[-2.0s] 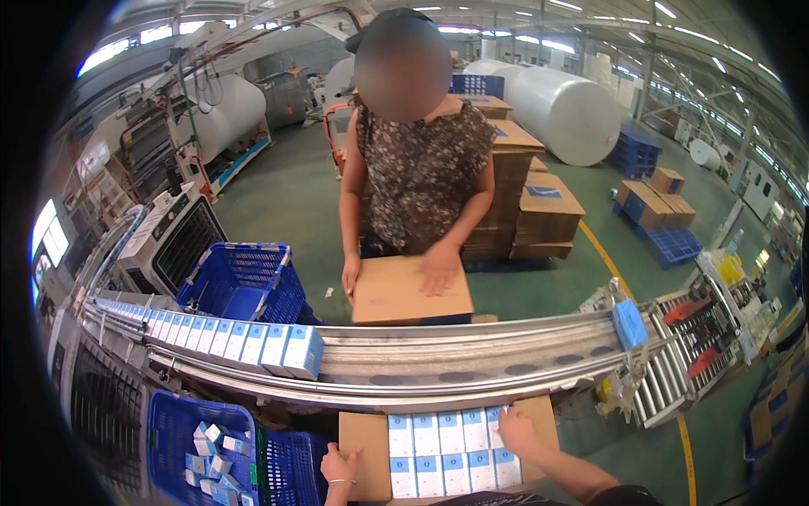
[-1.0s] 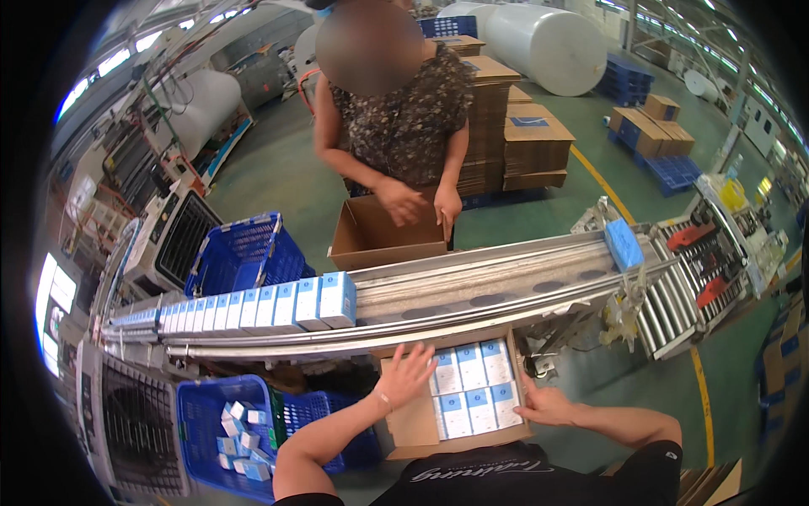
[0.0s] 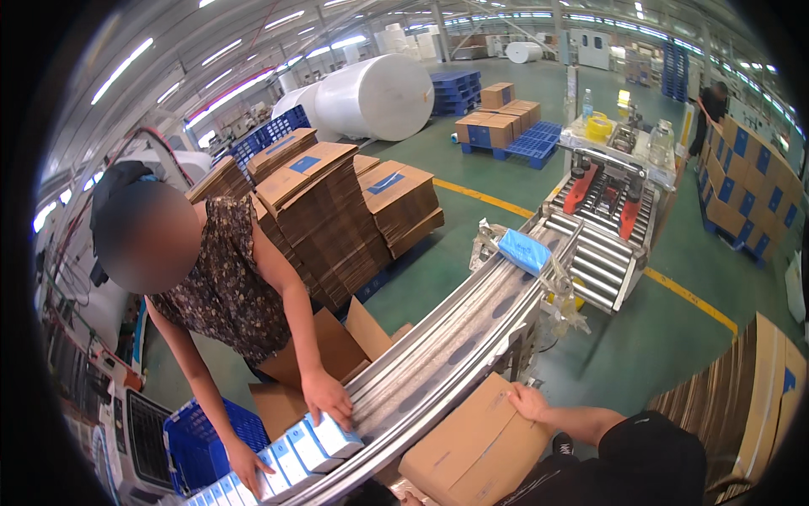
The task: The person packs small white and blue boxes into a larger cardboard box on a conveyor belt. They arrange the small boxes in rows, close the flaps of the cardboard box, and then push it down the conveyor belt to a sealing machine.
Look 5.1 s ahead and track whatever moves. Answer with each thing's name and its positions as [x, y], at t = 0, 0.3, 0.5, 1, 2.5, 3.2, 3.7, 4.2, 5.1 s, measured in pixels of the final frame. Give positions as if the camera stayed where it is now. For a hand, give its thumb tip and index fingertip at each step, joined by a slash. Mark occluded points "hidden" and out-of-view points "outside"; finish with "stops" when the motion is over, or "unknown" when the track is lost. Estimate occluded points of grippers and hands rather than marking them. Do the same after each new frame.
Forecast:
brown cardboard carton: [478, 445] [524, 418] [589, 378] [620, 260] hidden hidden hidden hidden hidden
brown cardboard carton: hidden hidden hidden hidden hidden hidden outside [416, 478] [430, 488]
left hand: [396, 490]/[398, 490] [446, 439]/[459, 436] [513, 390]/[520, 399] [587, 296]/[596, 294] unknown
right hand: [509, 394]/[516, 389] [581, 362]/[580, 370] [640, 331]/[641, 345] [626, 219]/[629, 212] [612, 313]/[612, 312] [541, 431]/[541, 427] outside [430, 495]/[405, 485] [501, 409]/[503, 389]

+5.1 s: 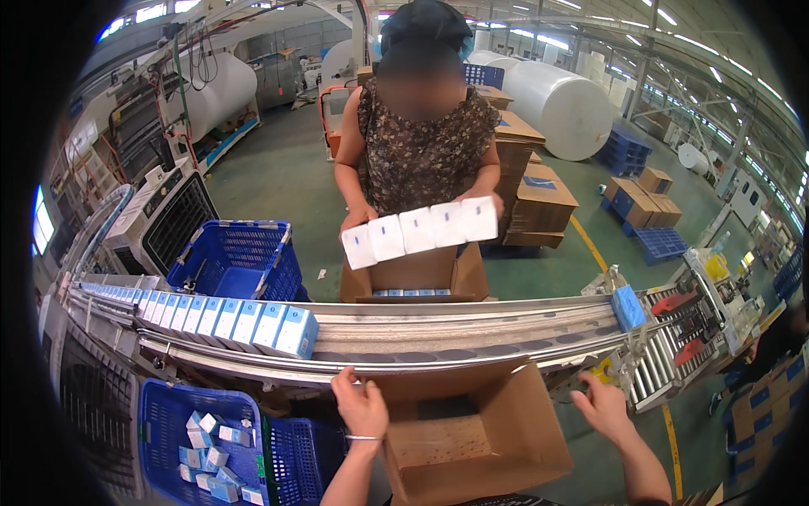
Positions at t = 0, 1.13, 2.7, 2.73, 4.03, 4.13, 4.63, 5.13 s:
brown cardboard carton: [468, 430] [447, 429] [483, 424] [484, 424] [471, 424] [467, 426] [453, 420] [474, 423]
left hand: [369, 384]/[352, 367] [420, 420]/[420, 409] [405, 424]/[394, 405] [400, 425]/[391, 408] [403, 421]/[392, 415] [400, 421]/[389, 414] [395, 421]/[383, 414] [411, 419]/[397, 412]
right hand: [571, 398]/[576, 386] [495, 457]/[492, 430] [532, 406]/[548, 379] [538, 404]/[549, 380] [516, 406]/[524, 394] [513, 407]/[521, 394] [508, 409]/[516, 396] [524, 403]/[531, 391]

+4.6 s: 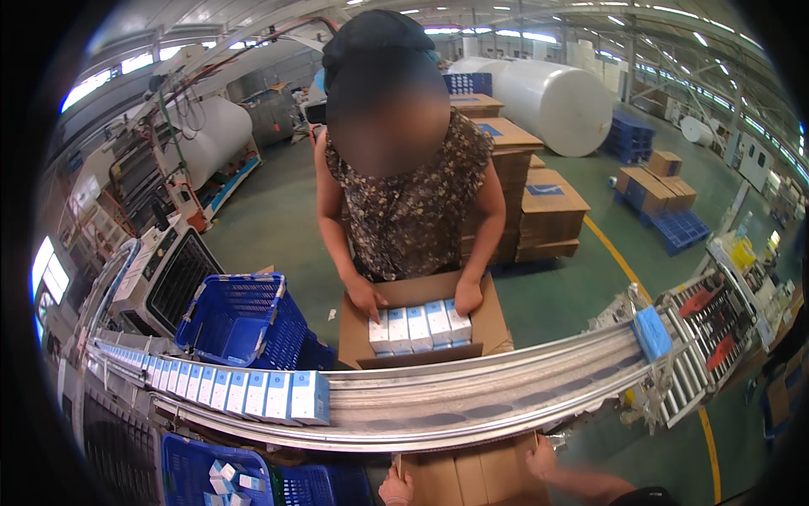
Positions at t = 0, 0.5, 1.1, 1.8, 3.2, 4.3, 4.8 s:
brown cardboard carton: [468, 474] [490, 476] [481, 480] [483, 484] [480, 491] stops
row of five white and blue boxes: hidden hidden hidden [255, 392] [365, 393] [481, 495] [484, 496]
row of five white and blue boxes: hidden hidden hidden hidden [245, 384] [245, 384] [294, 398]
left hand: [409, 475]/[397, 468] [425, 473]/[410, 466] [421, 471]/[406, 468] [417, 472]/[401, 465] [324, 397]/[292, 390] outside [272, 400]/[252, 400]
right hand: [530, 452]/[538, 438] [547, 445]/[554, 430] [543, 443]/[549, 429] [539, 445]/[548, 430] [477, 394]/[485, 384] [517, 498]/[516, 488] [477, 414]/[476, 408]

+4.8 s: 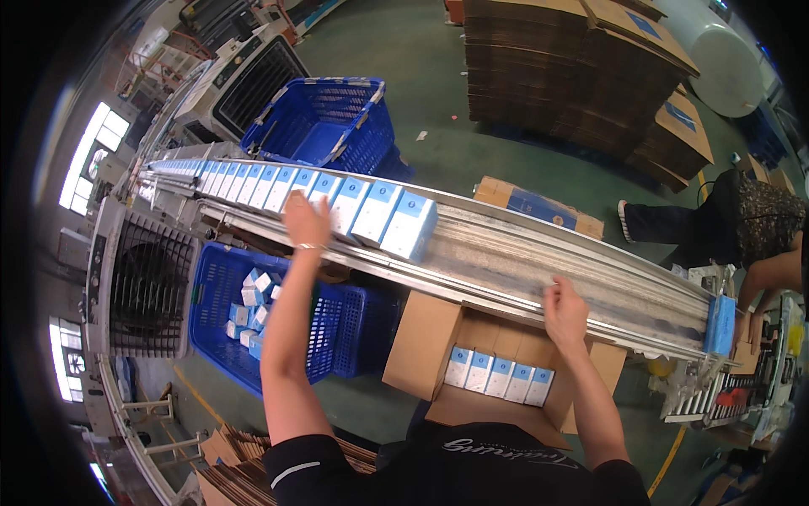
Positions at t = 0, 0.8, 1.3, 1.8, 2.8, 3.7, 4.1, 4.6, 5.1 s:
row of five white and blue boxes: [356, 209] [539, 291] [509, 350] [515, 344] stops
row of five white and blue boxes: hidden [310, 189] [310, 189] [310, 189] [310, 189] [310, 189] [310, 189] [514, 248] [587, 264]
single white and blue box: [479, 372] [479, 372] [479, 372] [481, 372] [532, 390] [479, 377] [480, 376] [473, 371] [504, 375]
left hand: [333, 206]/[310, 203] [492, 297]/[451, 245] [485, 342]/[462, 323] [474, 341]/[475, 332] [516, 414]/[521, 349] [449, 372]/[438, 334] [451, 369]/[439, 333] [486, 240]/[451, 210] [561, 256]/[520, 226]
right hand: [548, 293]/[550, 285] [605, 325]/[639, 297] [528, 353]/[553, 346] [490, 373]/[494, 377] [546, 413]/[566, 404] [488, 379]/[501, 373] [471, 376]/[498, 367] [469, 391]/[464, 373] [628, 279]/[645, 269]

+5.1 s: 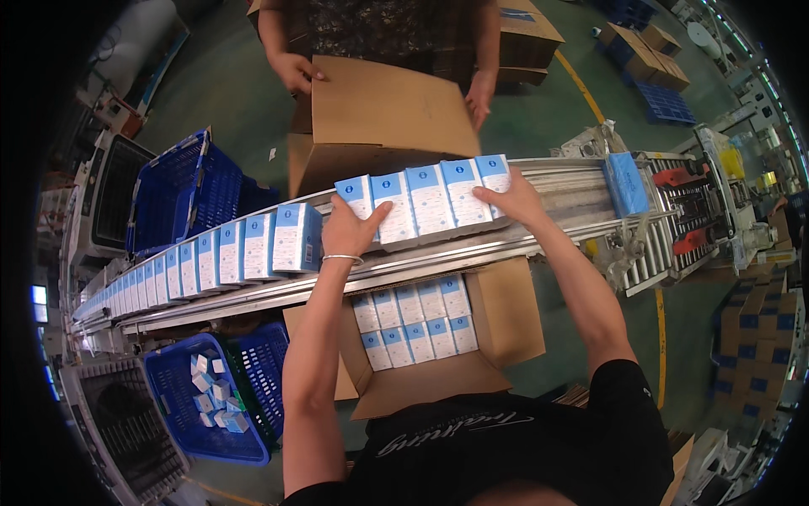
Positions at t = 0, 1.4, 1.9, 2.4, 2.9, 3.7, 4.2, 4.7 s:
row of five white and blue boxes: [426, 200] [419, 352] [419, 352] [419, 352] [419, 352] [419, 352] hidden hidden
row of five white and blue boxes: [243, 249] [337, 221] [402, 292] [409, 302] stops
row of five white and blue boxes: hidden hidden hidden [167, 287] [167, 287] [320, 230] [417, 361] [417, 359]
left hand: [388, 208]/[340, 202] [293, 224]/[263, 234] [339, 321]/[287, 293] [377, 313]/[369, 305] [225, 285]/[217, 283] [296, 249]/[266, 239] [360, 376]/[346, 364] [363, 343]/[351, 321]
right hand: [477, 192]/[499, 172] [433, 224]/[439, 214] [483, 289]/[518, 238] [451, 305]/[460, 280] [404, 278]/[396, 273] [395, 226]/[424, 189] [495, 362]/[501, 343] [458, 338]/[457, 315]

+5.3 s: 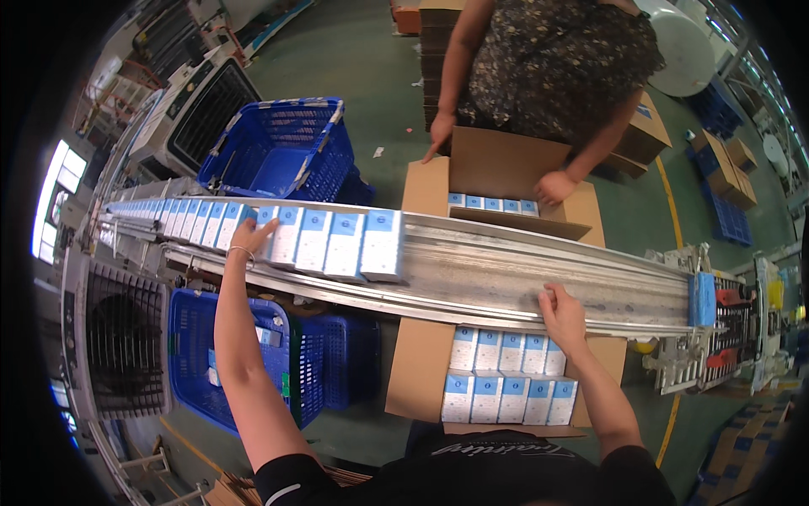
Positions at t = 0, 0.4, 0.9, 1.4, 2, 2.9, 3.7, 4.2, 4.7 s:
brown cardboard carton: [506, 377] [506, 377] [506, 377] [507, 382] [511, 387] [562, 391] [694, 354] [727, 321] [719, 317]
row of five white and blue boxes: [319, 240] [524, 272] [520, 367] [508, 355] [508, 355] hidden hidden hidden hidden
left hand: [280, 223]/[255, 226] [475, 261]/[435, 244] [469, 368]/[443, 346] [399, 367]/[373, 355] [486, 353]/[502, 335] [510, 344]/[522, 348] [666, 356]/[662, 361] [718, 315]/[710, 310] [666, 377]/[657, 375]
right hand: [542, 299]/[547, 288] [566, 276]/[582, 253] [563, 384]/[586, 360] [603, 385]/[619, 373] [536, 434]/[535, 408] [628, 394]/[617, 394] [703, 355]/[712, 346] [729, 320]/[736, 315] [700, 339]/[701, 335]

